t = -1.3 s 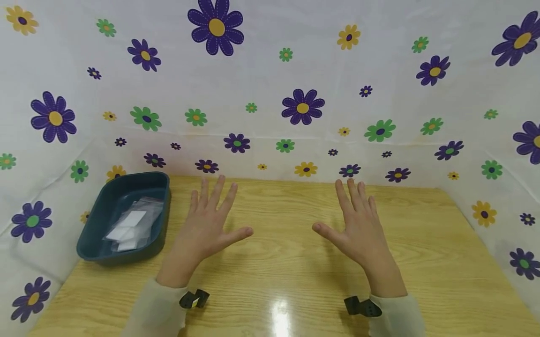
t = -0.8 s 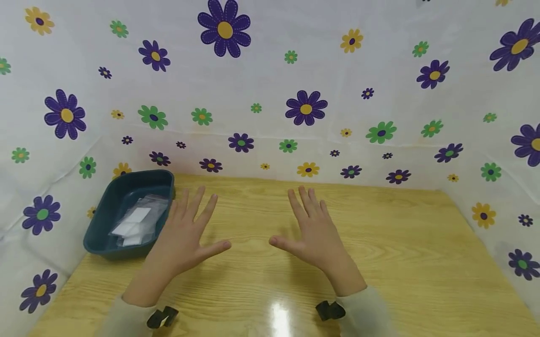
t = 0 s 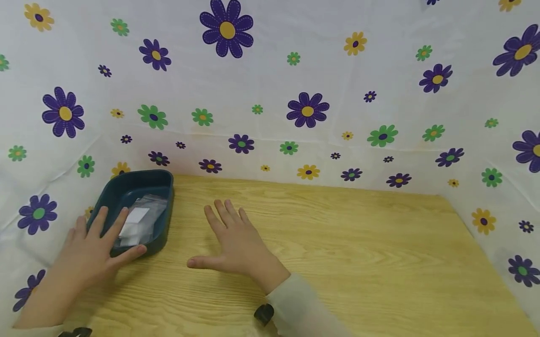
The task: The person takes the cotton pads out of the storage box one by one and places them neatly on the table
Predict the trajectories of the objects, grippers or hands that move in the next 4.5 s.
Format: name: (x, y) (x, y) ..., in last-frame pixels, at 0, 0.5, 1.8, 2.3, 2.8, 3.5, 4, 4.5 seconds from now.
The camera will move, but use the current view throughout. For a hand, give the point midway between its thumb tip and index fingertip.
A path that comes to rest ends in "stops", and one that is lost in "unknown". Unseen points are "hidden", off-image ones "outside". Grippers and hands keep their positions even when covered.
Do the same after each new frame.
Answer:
dark teal storage box: (132, 213) (144, 212) (156, 217) (158, 217) (170, 216) (189, 214) hidden hidden
left hand: (138, 223) (133, 221) (137, 226) (141, 226) (154, 223) (170, 221) unknown
right hand: (195, 228) (178, 228) (164, 223) (167, 222) (176, 221) (193, 219) unknown

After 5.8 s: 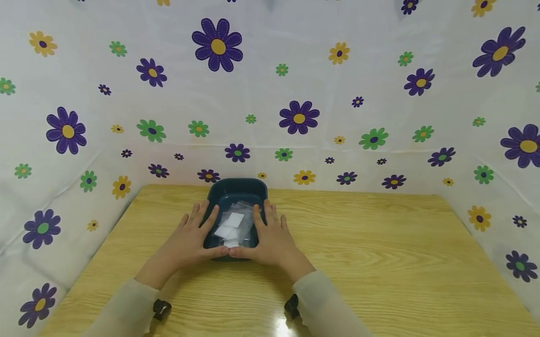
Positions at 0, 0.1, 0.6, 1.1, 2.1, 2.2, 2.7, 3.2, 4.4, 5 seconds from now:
dark teal storage box: (236, 218) (238, 218) (246, 217) (258, 217) (265, 216) stops
cotton pad in red-striped zip bag: (237, 225) (237, 225) (237, 225) (237, 225) (237, 225) (237, 225) (237, 225) (253, 203) (251, 196) (264, 178)

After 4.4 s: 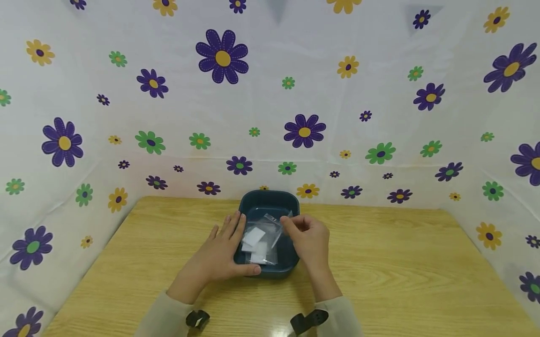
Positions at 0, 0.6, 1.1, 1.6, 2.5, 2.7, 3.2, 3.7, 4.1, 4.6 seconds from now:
cotton pad in red-striped zip bag: (270, 235) (286, 215) (275, 232) (318, 219) (327, 220) (327, 221) (326, 224) (323, 231) (318, 237) (316, 239)
right hand: (275, 217) (284, 213) (277, 225) (307, 213) (316, 212) (316, 213) (316, 217) (313, 221) (310, 226) (308, 227)

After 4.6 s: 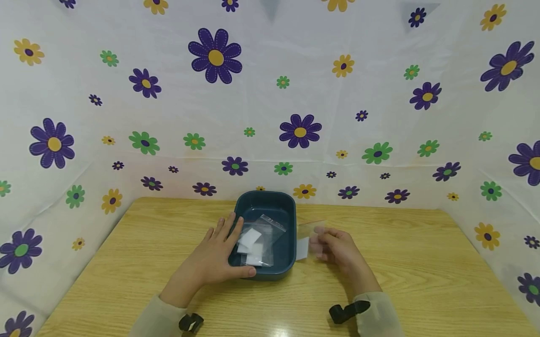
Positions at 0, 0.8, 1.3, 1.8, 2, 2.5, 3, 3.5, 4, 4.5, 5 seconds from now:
cotton pad in red-striped zip bag: (310, 241) (311, 242) (302, 250) stops
right hand: (305, 228) (313, 226) (316, 225) (318, 223) (315, 220) (306, 216) (296, 217) (291, 216) (289, 217) (288, 216) (285, 211)

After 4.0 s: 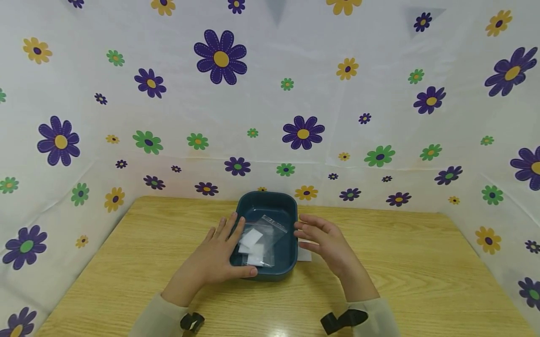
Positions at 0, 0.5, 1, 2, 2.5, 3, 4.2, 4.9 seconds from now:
right hand: (291, 218) (290, 217) (287, 212) (274, 211) (271, 216) stops

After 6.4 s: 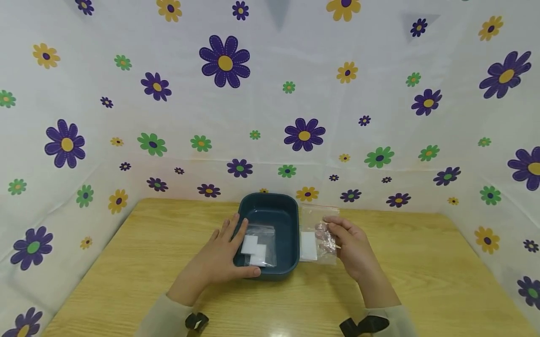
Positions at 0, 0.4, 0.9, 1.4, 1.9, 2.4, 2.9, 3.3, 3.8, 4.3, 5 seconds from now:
cotton pad in clear zip bag: (320, 234) (325, 231) (333, 231) (339, 233) (343, 236) (345, 239) (345, 242) (346, 244) stops
right hand: (314, 218) (320, 216) (326, 215) (332, 217) (335, 219) (338, 222) (338, 225) (339, 227) (338, 229) (345, 230) (349, 229)

